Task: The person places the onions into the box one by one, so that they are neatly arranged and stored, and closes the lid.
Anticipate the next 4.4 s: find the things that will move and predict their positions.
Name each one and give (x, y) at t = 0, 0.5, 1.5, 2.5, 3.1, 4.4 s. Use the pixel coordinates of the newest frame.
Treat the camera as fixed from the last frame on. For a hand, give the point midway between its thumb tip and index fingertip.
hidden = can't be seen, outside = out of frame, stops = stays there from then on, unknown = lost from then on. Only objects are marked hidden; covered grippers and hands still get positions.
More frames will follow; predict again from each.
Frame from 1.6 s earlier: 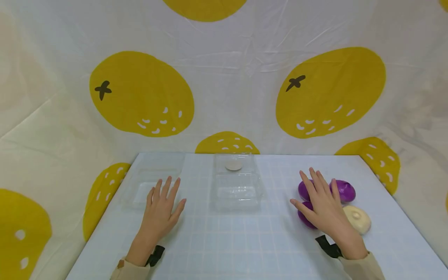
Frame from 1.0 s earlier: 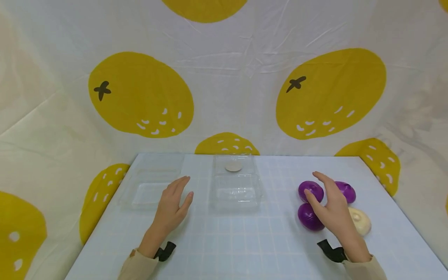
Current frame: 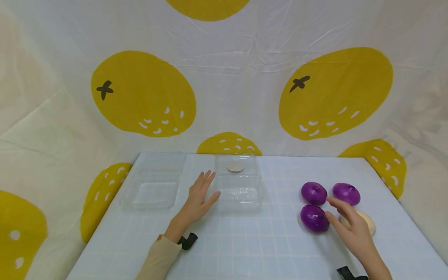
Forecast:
dark purple onion: (314, 218) (314, 218) (312, 220) (309, 219) (305, 212) (284, 184)
left hand: (215, 184) (222, 190) (221, 198) stops
right hand: (327, 207) (326, 214) (316, 224) (312, 221) (308, 213) (286, 184)

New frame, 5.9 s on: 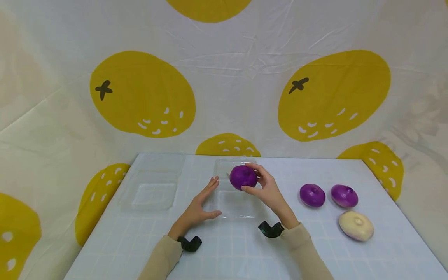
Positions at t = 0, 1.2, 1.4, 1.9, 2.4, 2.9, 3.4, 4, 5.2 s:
dark purple onion: (243, 177) (228, 196) stops
right hand: (243, 177) (225, 196) (225, 196) (225, 195) (225, 196) (225, 194) (226, 194) (240, 183) (305, 173)

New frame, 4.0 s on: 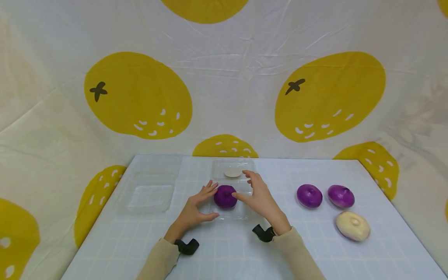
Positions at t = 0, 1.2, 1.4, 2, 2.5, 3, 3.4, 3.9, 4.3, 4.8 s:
purple onion: (309, 196) (309, 196) (309, 196) (309, 196) (309, 195) (307, 192) (303, 186) (293, 181) (283, 179) (272, 181)
right hand: (237, 184) (302, 174) (306, 180) (307, 194) (306, 195) (304, 192) (301, 185) (291, 181) (282, 179) (271, 181)

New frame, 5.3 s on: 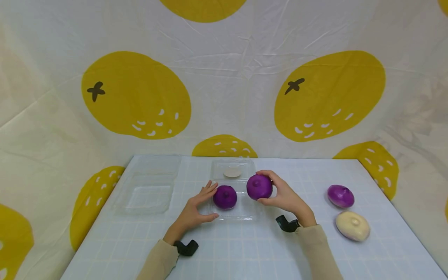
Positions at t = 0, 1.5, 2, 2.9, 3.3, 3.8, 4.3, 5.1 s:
purple onion: (259, 187) (248, 203) stops
right hand: (257, 189) (245, 203) (245, 203) (251, 186) (264, 176) (257, 181) stops

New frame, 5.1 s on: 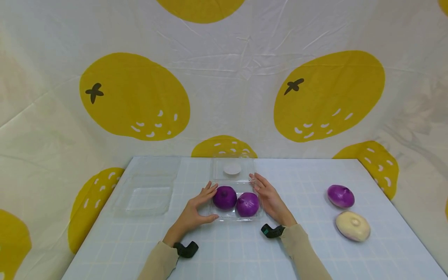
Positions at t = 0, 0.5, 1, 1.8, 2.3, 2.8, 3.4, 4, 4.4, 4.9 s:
clear plastic clamshell box with oval label: (234, 191) (234, 188) (234, 186) (235, 189) (235, 194) (235, 195) (236, 199) stops
right hand: (255, 182) (256, 180) (256, 180) (257, 182) (260, 179) (263, 173) (263, 186) (264, 191) (264, 200) (262, 206)

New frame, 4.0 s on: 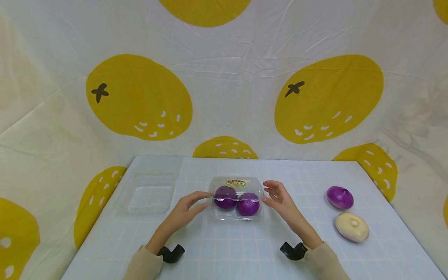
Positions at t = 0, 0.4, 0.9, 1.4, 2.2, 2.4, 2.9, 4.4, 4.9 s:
dark purple onion: (225, 198) (225, 198) (225, 198) (225, 198) (225, 198) (225, 198) (225, 198) (227, 184) (226, 176)
purple onion: (248, 205) (248, 205) (248, 205) (248, 205) (248, 205) (248, 205) (248, 205) (248, 190) (248, 181)
clear plastic clamshell box with oval label: (236, 198) (236, 199) (236, 200) (236, 200) (236, 201) (236, 201) (236, 200) (237, 187) (237, 177)
left hand: (208, 202) (205, 205) (207, 210) (211, 217) (214, 218) (214, 218) (213, 219) (217, 202) (217, 192)
right hand: (264, 191) (264, 200) (262, 206) (262, 215) (259, 221) (259, 221) (259, 221) (258, 204) (257, 193)

